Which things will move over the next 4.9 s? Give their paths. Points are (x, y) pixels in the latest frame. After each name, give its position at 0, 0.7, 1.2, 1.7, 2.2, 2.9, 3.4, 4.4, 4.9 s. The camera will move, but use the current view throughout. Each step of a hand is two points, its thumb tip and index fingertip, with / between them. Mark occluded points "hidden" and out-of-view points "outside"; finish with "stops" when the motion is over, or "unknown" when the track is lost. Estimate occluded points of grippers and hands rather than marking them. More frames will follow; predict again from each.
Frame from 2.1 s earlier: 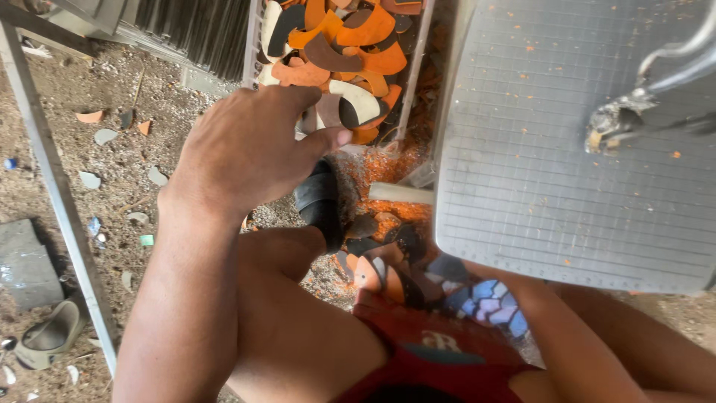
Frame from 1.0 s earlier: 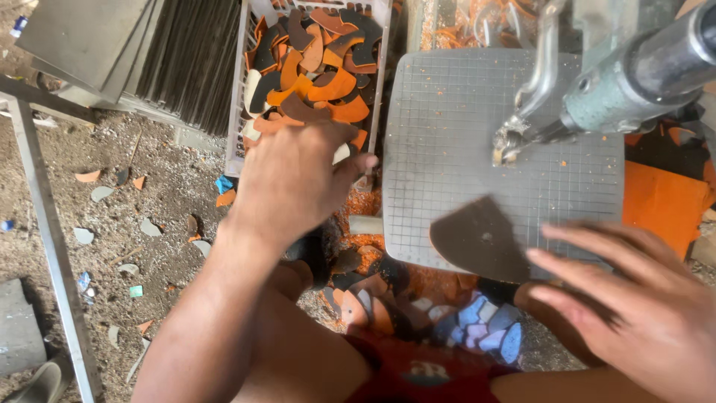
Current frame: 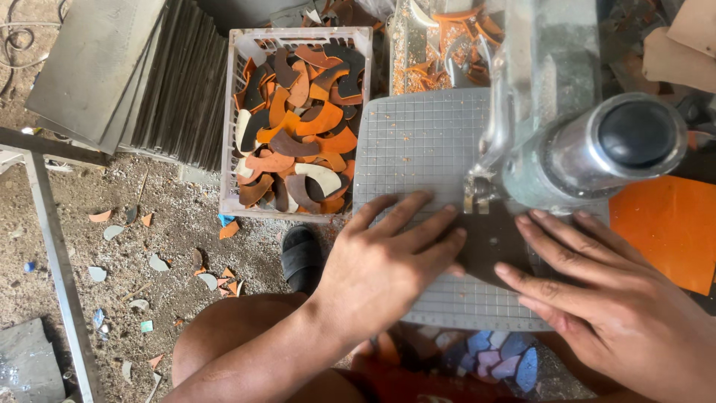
dark brown leather piece: (491, 243) (488, 238) (485, 231) (479, 224) (472, 212) (467, 203) (469, 200) (476, 181) (479, 172)
left hand: (456, 271)/(453, 237) (444, 256)/(449, 222) (443, 244)/(448, 213) (439, 229)/(450, 192) (438, 219)/(451, 177) (437, 203)/(451, 158) (469, 277)/(438, 229) (465, 241)/(439, 206) (463, 231)/(442, 200)
right hand: (529, 307)/(499, 268) (512, 299)/(496, 260) (497, 291)/(486, 252) (486, 282)/(480, 244) (475, 270)/(476, 236) (461, 261)/(471, 228) (523, 224)/(502, 198) (505, 208)/(526, 175) (503, 207)/(532, 185)

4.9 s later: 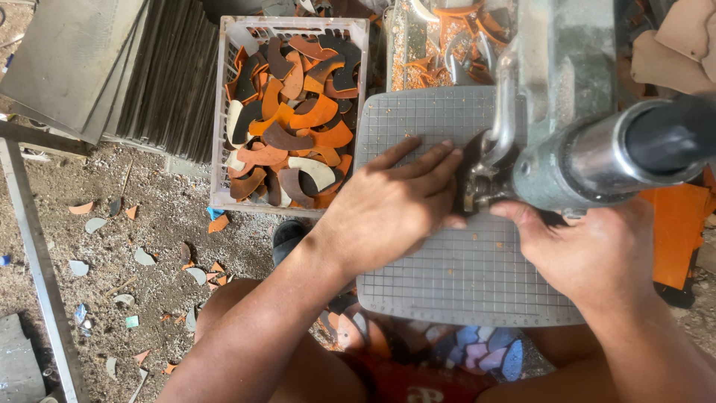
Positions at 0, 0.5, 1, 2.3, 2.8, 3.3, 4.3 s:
dark brown leather piece: (479, 168) (478, 161) (483, 130) hidden hidden hidden hidden
reddish-brown leather piece: hidden hidden hidden hidden (492, 332) (470, 258) (484, 247)
left hand: (462, 227)/(440, 196) (456, 221)/(441, 183) (452, 165)/(470, 143) (282, 182)/(268, 162) (341, 179)/(324, 165) (448, 300)/(438, 265) (459, 266)/(446, 227)
right hand: (501, 204)/(531, 182) (499, 201)/(535, 179) (508, 180)/(527, 177) (386, 298)/(386, 288) (548, 346)/(535, 324) (515, 290)/(515, 264) (542, 281)/(517, 262)

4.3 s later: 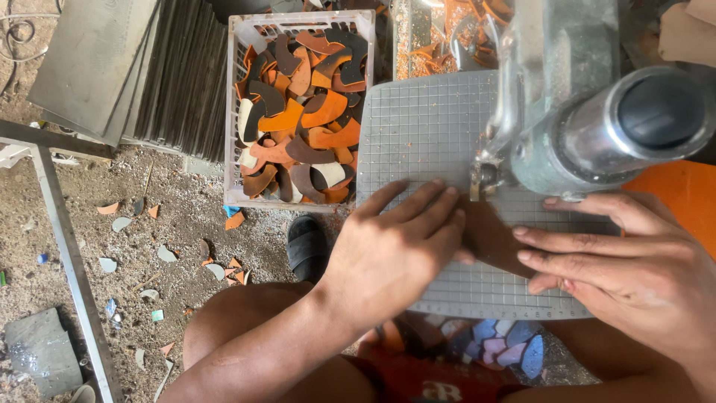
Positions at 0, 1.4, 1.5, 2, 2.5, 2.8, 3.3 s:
reddish-brown leather piece: (492, 236) (483, 225) (482, 225) (477, 215) (471, 203) (479, 211) (476, 202)
left hand: (465, 256)/(450, 217) (454, 222)/(450, 192) (453, 220)/(444, 191) (446, 211)/(438, 174) (450, 198)/(458, 147) (451, 225)/(441, 193) (451, 205)/(448, 162)
right hand: (556, 271)/(528, 252) (505, 279)/(545, 221) (507, 278)/(531, 205) (490, 267)/(528, 201) (482, 274)/(519, 178) (489, 264)/(517, 169) (469, 253)/(512, 181)

